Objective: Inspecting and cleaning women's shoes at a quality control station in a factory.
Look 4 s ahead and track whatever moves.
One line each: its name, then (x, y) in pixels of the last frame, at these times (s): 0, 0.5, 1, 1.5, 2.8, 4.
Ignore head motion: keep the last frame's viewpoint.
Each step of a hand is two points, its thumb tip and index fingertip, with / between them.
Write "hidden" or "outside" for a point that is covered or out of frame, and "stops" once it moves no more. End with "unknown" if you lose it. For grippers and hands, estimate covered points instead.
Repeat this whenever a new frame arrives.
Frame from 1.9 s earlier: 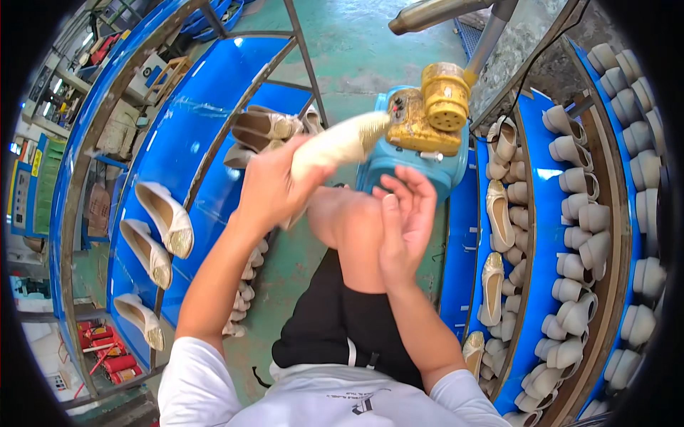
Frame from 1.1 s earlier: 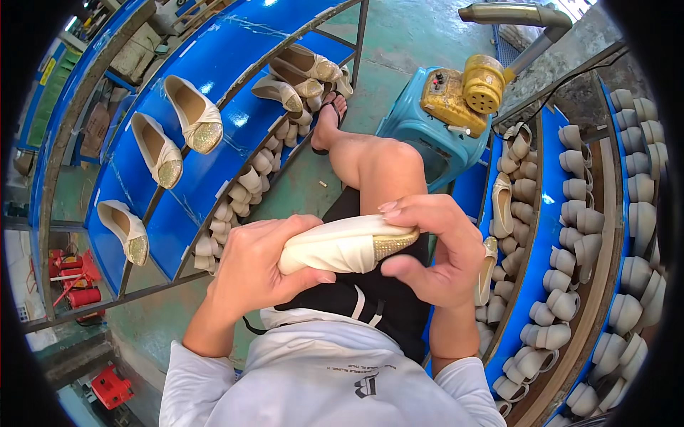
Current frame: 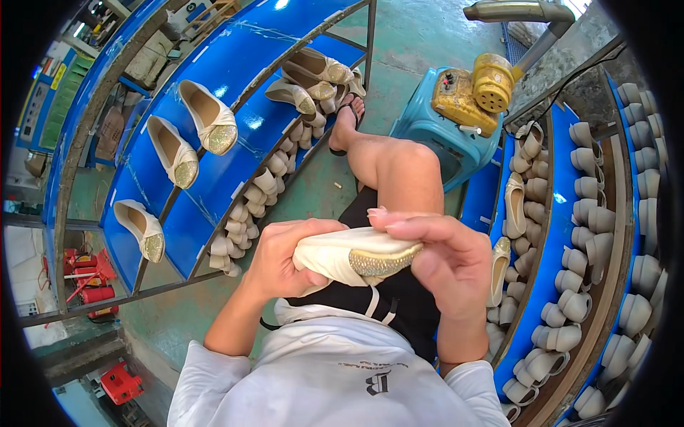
cream flat shoe with gold toe: (356, 256) (349, 263) (342, 277) (337, 271) (384, 272) (378, 282)
left hand: (340, 279)/(340, 229) (334, 278)/(347, 232) (320, 277)/(348, 240) (310, 279)/(347, 238) (380, 293)/(369, 261) (363, 309)/(356, 257)
right hand: (414, 255)/(392, 222) (399, 270)/(377, 240) (364, 311)/(363, 270) (331, 311)/(362, 235) (375, 261)/(392, 235) (414, 276)/(409, 245)

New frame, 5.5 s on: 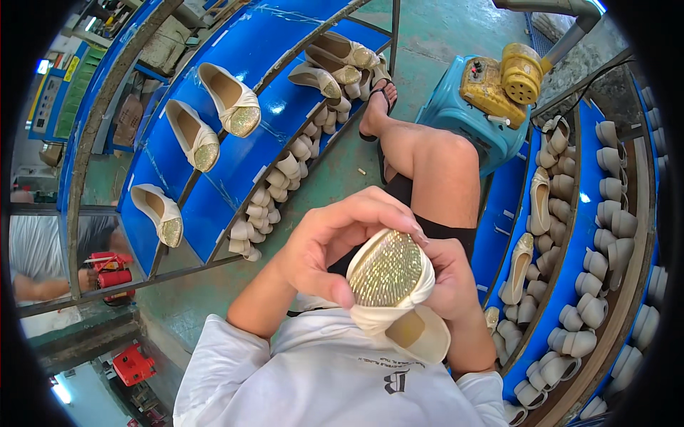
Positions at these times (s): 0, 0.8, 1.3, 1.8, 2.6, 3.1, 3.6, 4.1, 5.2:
cream flat shoe with gold toe: (393, 290) (399, 169) (481, 161) hidden hidden hidden hidden hidden hidden
cream flat shoe with gold toe: (315, 81) (315, 81) (322, 80) (368, 117) (422, 293) (406, 291) (441, 305) (488, 203) (468, 37)
left hand: (331, 316)/(406, 221) (325, 111)/(341, 117) (347, 107)/(341, 93) (347, 140)/(340, 125) (449, 211)/(467, 193) (413, 184)/(444, 205) (441, 209)/(460, 197) (437, 171)/(446, 122) (347, 170)/(346, 161)
right hand: (391, 294)/(383, 250) (409, 254)/(439, 231) (462, 245)/(500, 237) (558, 395)/(582, 421) unknown

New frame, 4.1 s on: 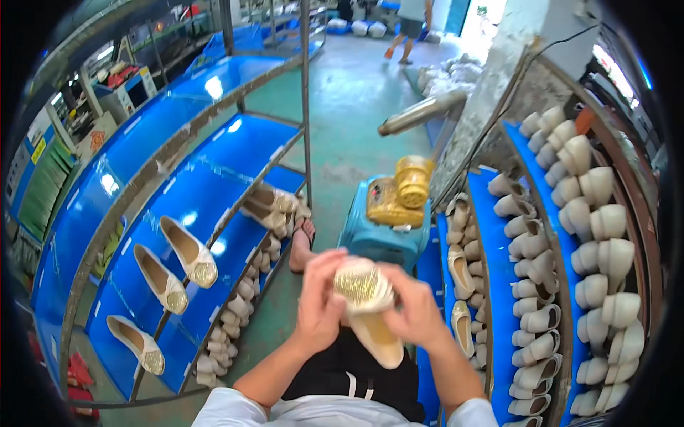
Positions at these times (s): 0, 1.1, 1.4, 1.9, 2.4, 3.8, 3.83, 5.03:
cream flat shoe with gold toe: (369, 310) (363, 172) (361, 171) (370, 244) (342, 337) (320, 344) (319, 345) (329, 315)
left hand: (343, 298)/(345, 264) (289, 305)/(286, 298) (285, 306)/(285, 299) (303, 302)/(295, 282) (351, 353)/(338, 327) (320, 360)/(305, 337) (322, 362)/(303, 338) (310, 333)/(309, 288)
right hand: (388, 299)/(378, 261) (374, 164)/(380, 150) (373, 166)/(382, 154) (373, 240)/(392, 214) (322, 355)/(342, 319) (336, 347)/(323, 328) (336, 347)/(322, 328) (332, 311)/(331, 286)

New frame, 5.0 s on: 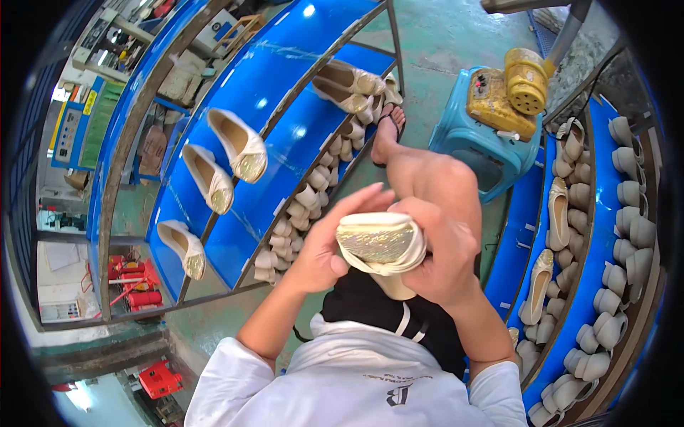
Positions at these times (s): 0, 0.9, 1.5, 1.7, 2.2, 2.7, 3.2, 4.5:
cream flat shoe with gold toe: (382, 249) (452, 20) (403, 166) (355, 248) (330, 283) (344, 274) (352, 269) (328, 278)
left hand: (351, 267)/(374, 192) (464, 29)/(433, 20) (391, 189)/(379, 146) (354, 278)/(333, 226) (335, 311)/(311, 258) (355, 304)/(333, 250) (344, 298)/(338, 241) (283, 267)/(350, 265)
right hand: (396, 233)/(398, 199) (430, 152)/(447, 128) (458, 177)/(472, 132) (382, 254)/(391, 220) (350, 298)/(357, 257) (360, 281)/(372, 259) (372, 279)/(372, 244) (367, 259)/(343, 217)

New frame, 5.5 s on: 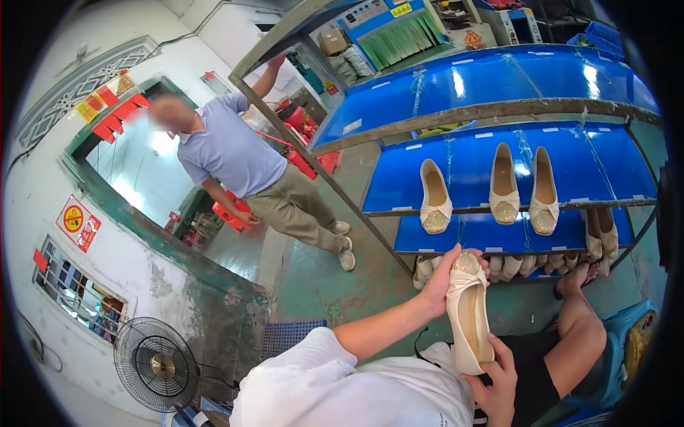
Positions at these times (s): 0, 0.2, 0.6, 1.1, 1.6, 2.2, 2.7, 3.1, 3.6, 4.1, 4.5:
cream flat shoe with gold toe: (469, 312) (468, 310) (500, 321) hidden hidden hidden hidden hidden hidden hidden hidden
cream flat shoe with gold toe: (593, 235) (593, 235) (593, 235) (593, 235) (593, 235) (593, 235) (593, 235) (589, 225) (470, 238) stops
cream flat shoe with gold toe: (608, 232) (608, 232) (608, 232) (608, 232) (608, 232) (608, 232) (608, 232) (606, 227) (488, 243) (495, 241) (495, 241)
left hand: (458, 245)/(479, 254) (455, 247)/(475, 254) (507, 252)/(519, 266) (573, 234)/(571, 240) (573, 258)/(571, 261) (557, 272)/(557, 275) (601, 248)/(597, 233) (600, 246)/(593, 230) (478, 267)/(478, 249) (561, 257)/(559, 252) (604, 245)/(603, 253)
right hand: (462, 379)/(477, 367) (461, 375)/(478, 362) (476, 384)/(494, 374) unknown

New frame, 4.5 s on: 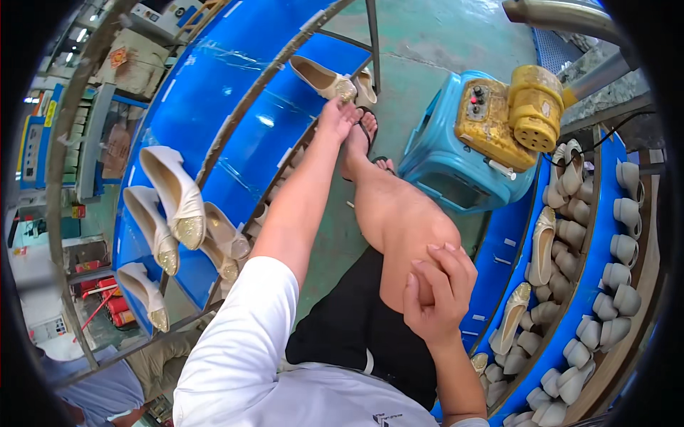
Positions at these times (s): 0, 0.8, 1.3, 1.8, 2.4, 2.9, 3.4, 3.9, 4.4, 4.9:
cream flat shoe with gold toe: (324, 81) (278, 273) (264, 419) (481, 111) (460, 62) (476, 89) (313, 402) (314, 410) (311, 410) (303, 412)
left hand: (335, 92)/(344, 97) (230, 301)/(230, 264) (250, 425)/(226, 378) (299, 320)/(281, 282) (309, 308)/(296, 275) (303, 318)/(295, 288) (329, 408)/(302, 376) (325, 408)/(305, 403) (317, 405)/(304, 402) (314, 409)/(302, 405)
right hand: (416, 277)/(419, 266) (362, 327)/(362, 328) (331, 397)/(292, 397) (504, 90)/(508, 54) (484, 55)/(498, 32) (504, 94)/(536, 76) (309, 382)/(336, 356) (300, 382)/(324, 363) (304, 387)/(319, 368) (305, 385)/(314, 373)

